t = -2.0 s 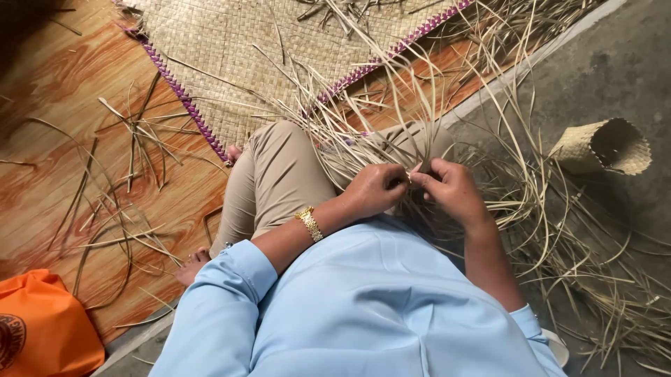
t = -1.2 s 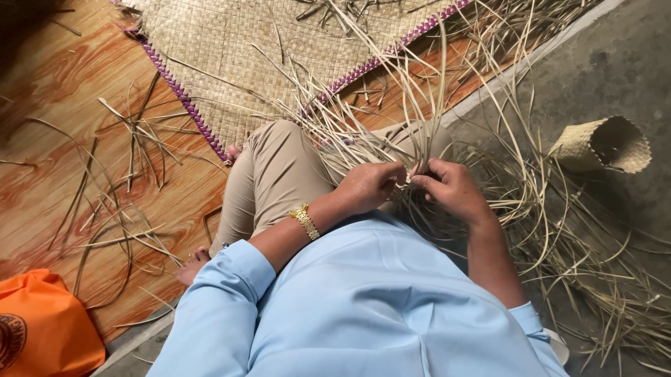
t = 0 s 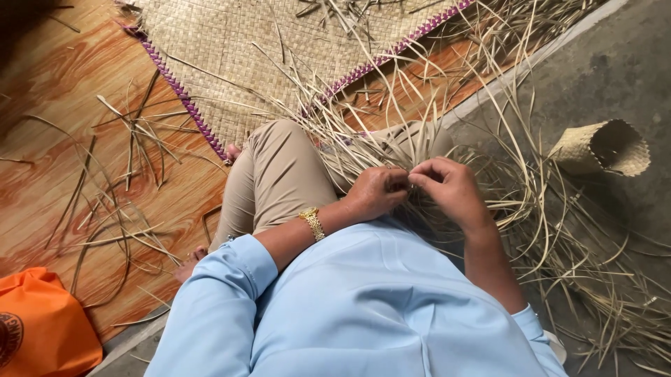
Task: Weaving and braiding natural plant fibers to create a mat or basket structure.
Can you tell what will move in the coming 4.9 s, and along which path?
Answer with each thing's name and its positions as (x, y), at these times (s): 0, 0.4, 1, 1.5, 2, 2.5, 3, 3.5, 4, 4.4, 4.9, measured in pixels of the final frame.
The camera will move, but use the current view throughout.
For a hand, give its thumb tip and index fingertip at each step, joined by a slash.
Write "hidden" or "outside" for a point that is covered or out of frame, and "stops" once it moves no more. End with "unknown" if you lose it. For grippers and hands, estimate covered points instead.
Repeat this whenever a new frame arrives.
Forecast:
partly woven basket with long loose fiber strands: (412, 186) (412, 186) (416, 186) (403, 172) (404, 171) (404, 172) (405, 173) (402, 172) stops
left hand: (406, 196)/(405, 192) (405, 193)/(406, 192) (401, 191)/(402, 186) (395, 165)/(395, 159) (396, 169)/(398, 163) (397, 170)/(397, 165) (398, 177)/(395, 170) (398, 177)/(397, 172) (395, 174)/(397, 169) (393, 172)/(392, 166) (393, 168)/(393, 163)
right hand: (410, 182)/(413, 176) (414, 197)/(416, 192) (436, 202)/(441, 203) (404, 178)/(411, 163) (398, 181)/(405, 185) (400, 186)/(398, 178) (400, 172)/(400, 175) (401, 173)/(403, 161) (399, 155)/(408, 148) (400, 164)/(396, 159) (409, 178)/(412, 176)

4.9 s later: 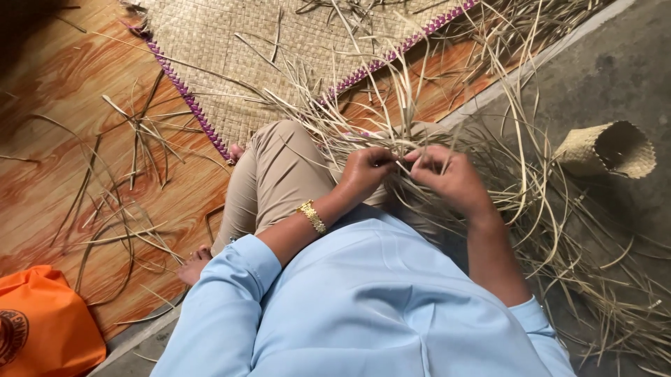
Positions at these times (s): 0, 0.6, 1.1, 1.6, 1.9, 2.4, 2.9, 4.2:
right hand: (412, 176)/(415, 174) (422, 180)/(433, 172) (405, 181)/(403, 178) (402, 158)/(408, 148) (394, 157)/(397, 150) (390, 154)/(395, 150) (407, 181)/(408, 173) (404, 177)/(405, 189)

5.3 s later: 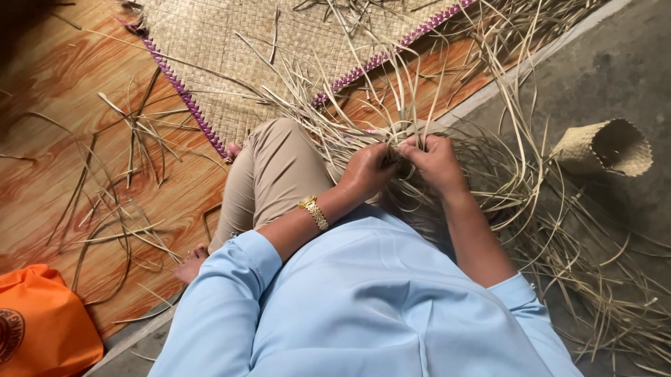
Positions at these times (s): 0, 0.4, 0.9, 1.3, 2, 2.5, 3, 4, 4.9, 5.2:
partly woven basket with long loose fiber strands: (401, 160) (400, 155) (395, 156) (394, 156) (398, 162) (404, 165) (402, 165) (405, 166) stops
left hand: (399, 168)/(392, 162) (394, 166)/(388, 159) (393, 169)/(388, 164) (394, 169)/(389, 164) (391, 156)/(389, 159) (399, 167)/(398, 163) (399, 166)/(394, 164) (398, 165)/(396, 165) (406, 175)/(398, 167) (405, 175)/(400, 170)
right hand: (400, 147)/(400, 145) (402, 146)/(411, 136) (388, 142)/(396, 138) (391, 138)/(398, 135) (402, 187)/(404, 183) (410, 168)/(417, 159) (409, 160)/(415, 158) (406, 177)/(407, 183) (413, 148)/(417, 150) (411, 170)/(430, 155)

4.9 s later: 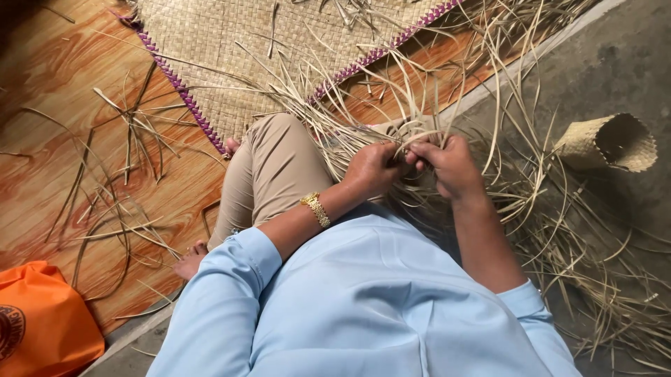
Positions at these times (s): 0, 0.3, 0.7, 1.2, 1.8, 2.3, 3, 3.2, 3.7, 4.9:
left hand: (404, 173)/(396, 164) (403, 172)/(398, 167) (402, 172)/(397, 169) (408, 176)/(400, 173) (401, 164)/(402, 169) (385, 107)/(383, 108) (416, 172)/(397, 169) (408, 169)/(398, 167) (405, 172)/(389, 166) (411, 171)/(406, 162)
right hand: (411, 145)/(415, 147) (408, 168)/(428, 152) (413, 158)/(423, 153) (424, 166)/(433, 161) (472, 166)/(486, 156) (415, 206)/(421, 206) (417, 206)/(420, 202) (461, 208)/(454, 216) (428, 160)/(425, 155) (415, 156)/(416, 152)

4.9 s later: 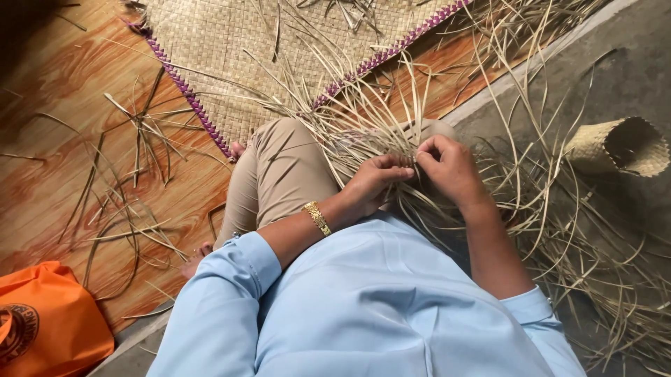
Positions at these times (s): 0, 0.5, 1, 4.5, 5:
left hand: (415, 174)/(411, 165) (408, 168)/(413, 163) (413, 169)/(422, 150) unknown

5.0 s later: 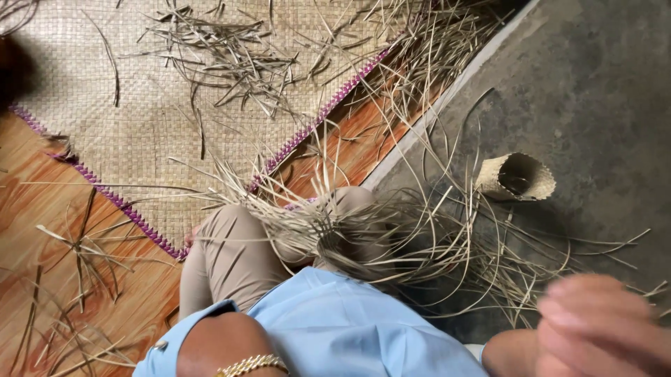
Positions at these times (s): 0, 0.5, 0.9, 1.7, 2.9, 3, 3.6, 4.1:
partly woven basket with long loose fiber strands: (333, 236) (333, 236) (358, 223) (357, 227) (356, 233) (356, 232) (350, 228) (349, 229)
right hand: (568, 357)/(561, 328) (421, 206)/(421, 196) (375, 202)/(373, 196) (362, 219)/(364, 216) (363, 220)/(362, 216) (365, 221)/(364, 217) (355, 215)/(358, 212) (359, 217)/(354, 213)

